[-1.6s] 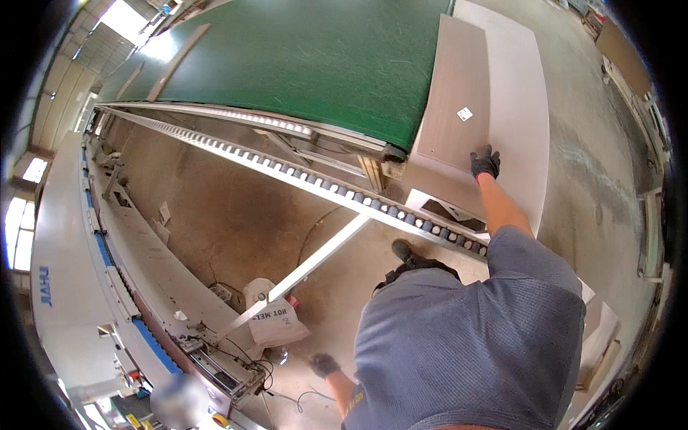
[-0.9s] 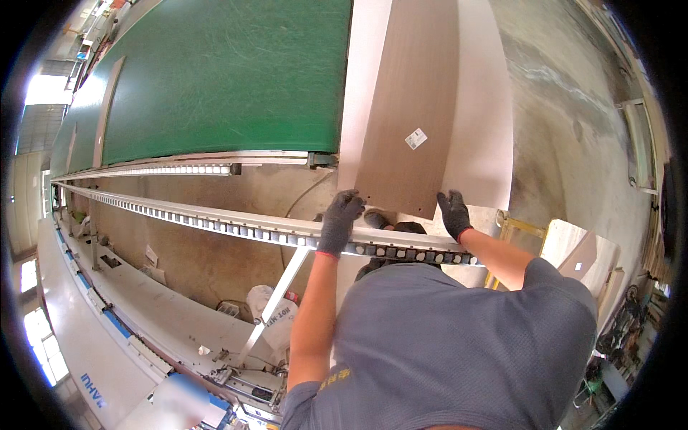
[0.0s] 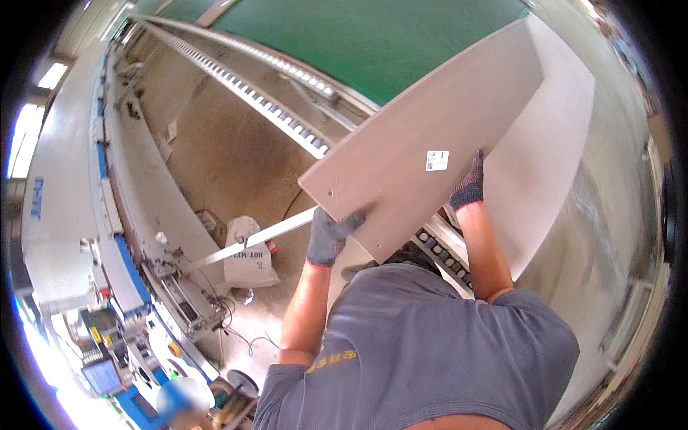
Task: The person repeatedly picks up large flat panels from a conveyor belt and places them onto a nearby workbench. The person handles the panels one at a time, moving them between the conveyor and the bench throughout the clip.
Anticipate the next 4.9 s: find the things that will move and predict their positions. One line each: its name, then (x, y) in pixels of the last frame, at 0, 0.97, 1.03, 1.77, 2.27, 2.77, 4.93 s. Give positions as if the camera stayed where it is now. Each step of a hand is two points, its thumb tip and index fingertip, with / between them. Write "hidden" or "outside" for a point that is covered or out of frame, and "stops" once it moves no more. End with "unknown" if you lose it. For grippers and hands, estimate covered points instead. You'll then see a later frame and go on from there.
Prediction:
brown panel with white label: (427, 142) (157, 326) (161, 357) (247, 403) (247, 395) (225, 382) (169, 309)
left hand: (363, 217)/(358, 201) (195, 358)/(190, 352) (203, 379)/(197, 374) outside (388, 422)/(393, 425) (334, 423)/(338, 428) (218, 361)/(214, 346)
right hand: (480, 150)/(458, 138) (162, 303)/(164, 292) (168, 323)/(166, 312) (241, 401)/(238, 387) (212, 356)/(197, 352) (223, 353)/(218, 339) (341, 158)/(348, 147)

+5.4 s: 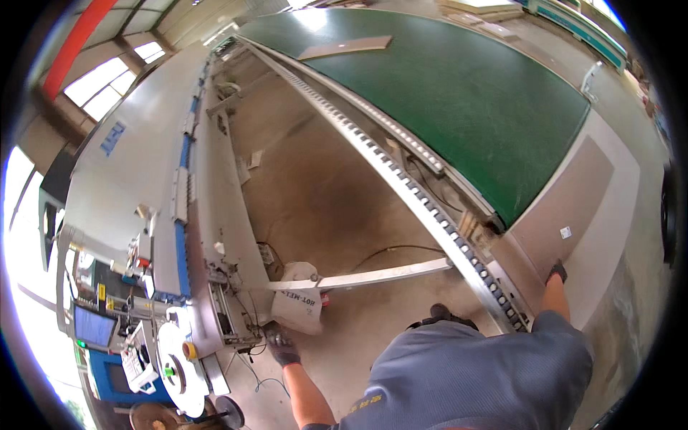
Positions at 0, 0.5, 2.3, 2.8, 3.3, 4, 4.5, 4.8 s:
brown panel with white label: (563, 210) (570, 202) (452, 166) (212, 333) outside (231, 428) (217, 398) (214, 383)
left hand: (267, 338)/(273, 331) (412, 220)/(415, 218) (354, 323)/(342, 307) (213, 415)/(206, 398) outside outside outside outside
right hand: (561, 254)/(555, 262) (545, 256)/(550, 264) (492, 157)/(478, 144) (259, 313)/(271, 305) (231, 415)/(234, 404) (242, 380)/(230, 368) (252, 363)/(252, 350) (240, 340)/(242, 328)

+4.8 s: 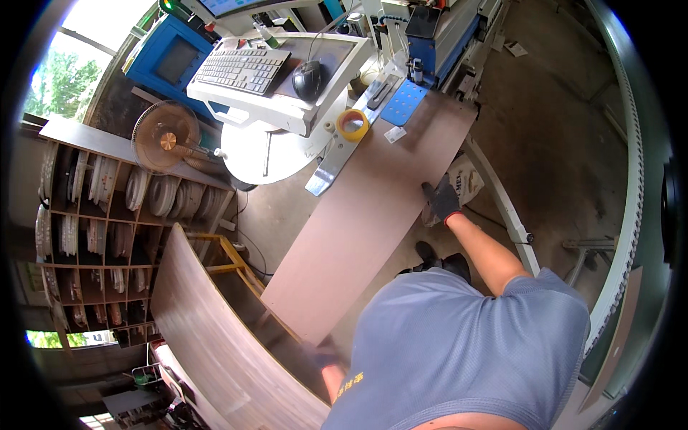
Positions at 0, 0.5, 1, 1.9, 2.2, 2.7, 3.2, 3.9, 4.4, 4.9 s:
brown panel with white label: (368, 213) (381, 191) (408, 172) (538, 104) (538, 104) (538, 104) (538, 104) (538, 104) (538, 104) hidden
brown panel with white label: (618, 335) (618, 335) (618, 335) (560, 428) outside hidden hidden outside (347, 365) (329, 311)
left hand: (300, 336)/(308, 326) (328, 299)/(336, 307) (353, 257)/(358, 269) (514, 316)/(514, 318) (569, 373)/(567, 364) (570, 397)/(570, 391) (543, 363)/(542, 359) (392, 342)/(402, 325) (296, 395)/(284, 395) (309, 400)/(300, 401)
right hand: (425, 185)/(437, 175) (410, 192)/(425, 181) (493, 277)/(491, 269) (553, 392)/(555, 381) (548, 402)/(549, 394) (533, 415)/(537, 405) outside/(554, 428) (526, 330)/(524, 319) (312, 338)/(332, 318) (296, 306)/(296, 290)

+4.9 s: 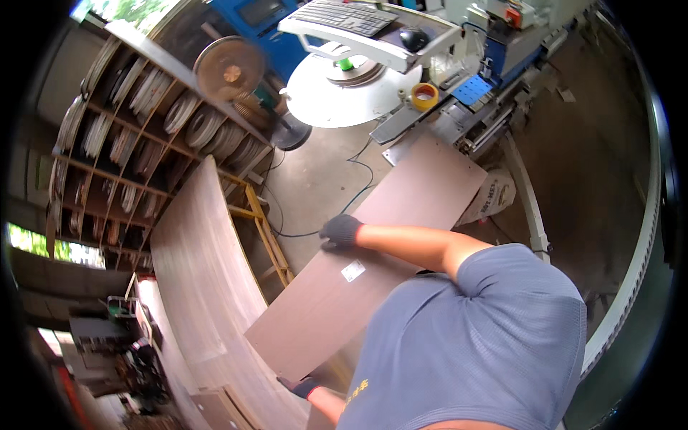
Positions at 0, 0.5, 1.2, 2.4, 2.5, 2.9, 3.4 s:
brown panel with white label: (360, 258) (391, 197) (401, 180) (419, 154) (417, 158) (438, 144) (445, 120)
left hand: (294, 368)/(284, 367) (294, 310)/(287, 308) (299, 300)/(291, 299) (366, 263)/(379, 263) (375, 259)/(383, 257) (330, 258)/(330, 251) (271, 213)/(277, 213)
right hand: (324, 249)/(327, 236) (450, 184)/(471, 172) (456, 178)/(482, 164) (498, 134)/(500, 134) (496, 140)/(494, 140) (478, 165)/(473, 164) (375, 187)/(374, 194)

